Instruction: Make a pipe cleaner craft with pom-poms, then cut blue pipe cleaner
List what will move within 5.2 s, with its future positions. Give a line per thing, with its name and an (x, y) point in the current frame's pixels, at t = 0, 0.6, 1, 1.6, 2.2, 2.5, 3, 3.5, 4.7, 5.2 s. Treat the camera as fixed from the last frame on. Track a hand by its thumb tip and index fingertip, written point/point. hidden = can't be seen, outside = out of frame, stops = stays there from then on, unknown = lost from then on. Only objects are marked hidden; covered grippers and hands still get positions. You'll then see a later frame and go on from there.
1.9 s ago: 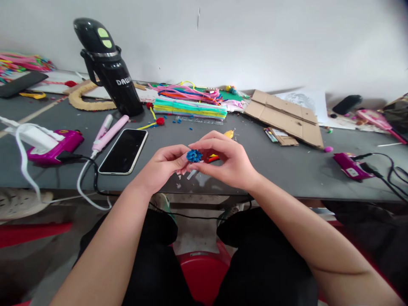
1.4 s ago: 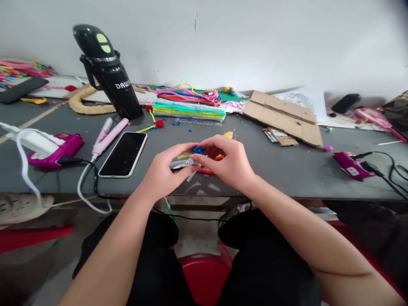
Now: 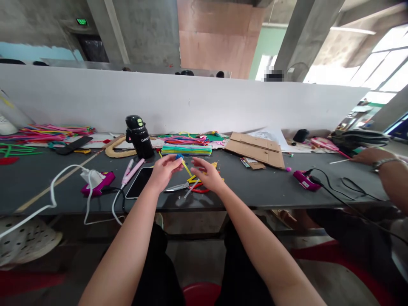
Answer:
blue pom-pom craft with yellow stem: (183, 164) (185, 169) (192, 162) (178, 171) (196, 158) (190, 162) (192, 168) (194, 170) (193, 173) (193, 173)
left hand: (183, 160)/(181, 158) (148, 149)/(154, 162) (175, 173)/(176, 150) (195, 191)/(201, 182) (183, 164)/(181, 158) (191, 163)/(190, 158) (195, 170)/(194, 165) (194, 173)/(193, 173) (193, 173)/(193, 177) (194, 175)/(193, 177)
right hand: (192, 170)/(192, 160) (190, 177)/(189, 179) (195, 171)/(194, 173) (189, 174)/(187, 180) (201, 164)/(200, 169) (195, 169)/(192, 174) (195, 172)/(194, 162) (196, 172)/(195, 169) stops

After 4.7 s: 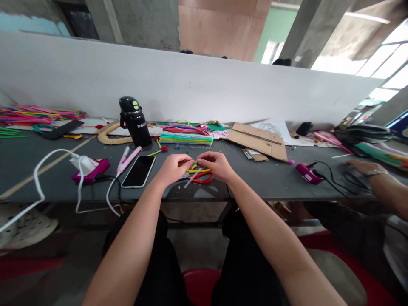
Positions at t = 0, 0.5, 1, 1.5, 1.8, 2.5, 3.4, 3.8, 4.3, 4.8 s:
blue pom-pom craft with yellow stem: (195, 162) (195, 162) (194, 160) (193, 161) (190, 158) (191, 161) (190, 155) stops
left hand: (195, 162)/(194, 166) (196, 163)/(194, 166) (193, 162)/(191, 164) (194, 162)/(192, 167) (191, 159)/(188, 166) (192, 162)/(189, 168) (188, 156)/(188, 160) (193, 158)/(190, 164) stops
right hand: (198, 161)/(198, 160) (197, 161)/(197, 160) (200, 155)/(198, 155) (197, 158)/(196, 159) (199, 157)/(199, 156) (198, 156)/(198, 159) (204, 154)/(203, 155) (199, 157)/(199, 157) (202, 156)/(202, 158) (215, 148)/(217, 156)

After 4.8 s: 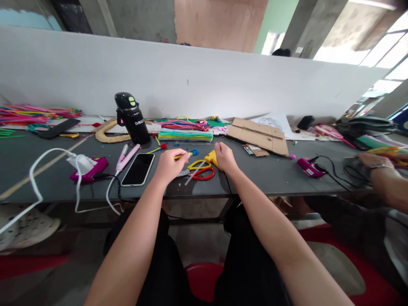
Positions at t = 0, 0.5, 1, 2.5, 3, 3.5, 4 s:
blue pom-pom craft with yellow stem: (191, 153) (167, 140) (164, 146) (164, 156) (164, 153) (162, 160) (162, 160)
blue pipe cleaner: hidden hidden hidden (214, 104) (236, 42) (204, 112) (198, 110)
left hand: (190, 155)/(189, 160) (165, 142)/(168, 146) (163, 148)/(164, 154) (161, 154)/(162, 156) (167, 148)/(170, 148) (198, 148)/(207, 154) (178, 171)/(228, 157)
right hand: (216, 143)/(218, 152) (232, 140)/(231, 146) (221, 146)/(223, 151) (222, 92)/(221, 95) (230, 62)/(225, 67) (204, 106)/(201, 109) (193, 110)/(189, 110)

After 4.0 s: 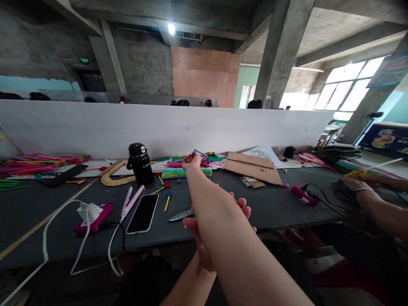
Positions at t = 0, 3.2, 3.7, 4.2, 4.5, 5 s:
blue pipe cleaner: (200, 153) (181, 148) (190, 159) (165, 174) (159, 175) (167, 171)
right hand: (195, 153)/(192, 153) (186, 147)/(181, 151) (179, 167)/(177, 167) (173, 183)/(173, 184) (161, 185)/(164, 182) (161, 212)/(156, 204)

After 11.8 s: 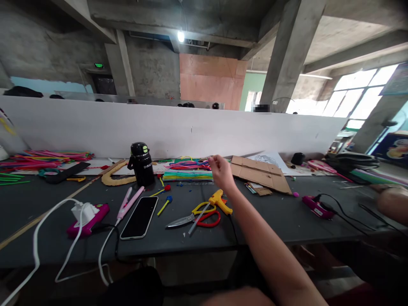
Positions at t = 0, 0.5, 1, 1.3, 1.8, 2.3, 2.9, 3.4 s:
blue pipe cleaner: (207, 162) (197, 193) (200, 197) (194, 193) (200, 191) (203, 186) (206, 194) (206, 195)
right hand: (210, 157)/(211, 166) (201, 192)/(203, 199) (207, 192)/(210, 197) (212, 185)/(214, 190) (222, 183)/(224, 187) (210, 194)/(209, 200) (210, 186)/(208, 192) (219, 184)/(218, 186)

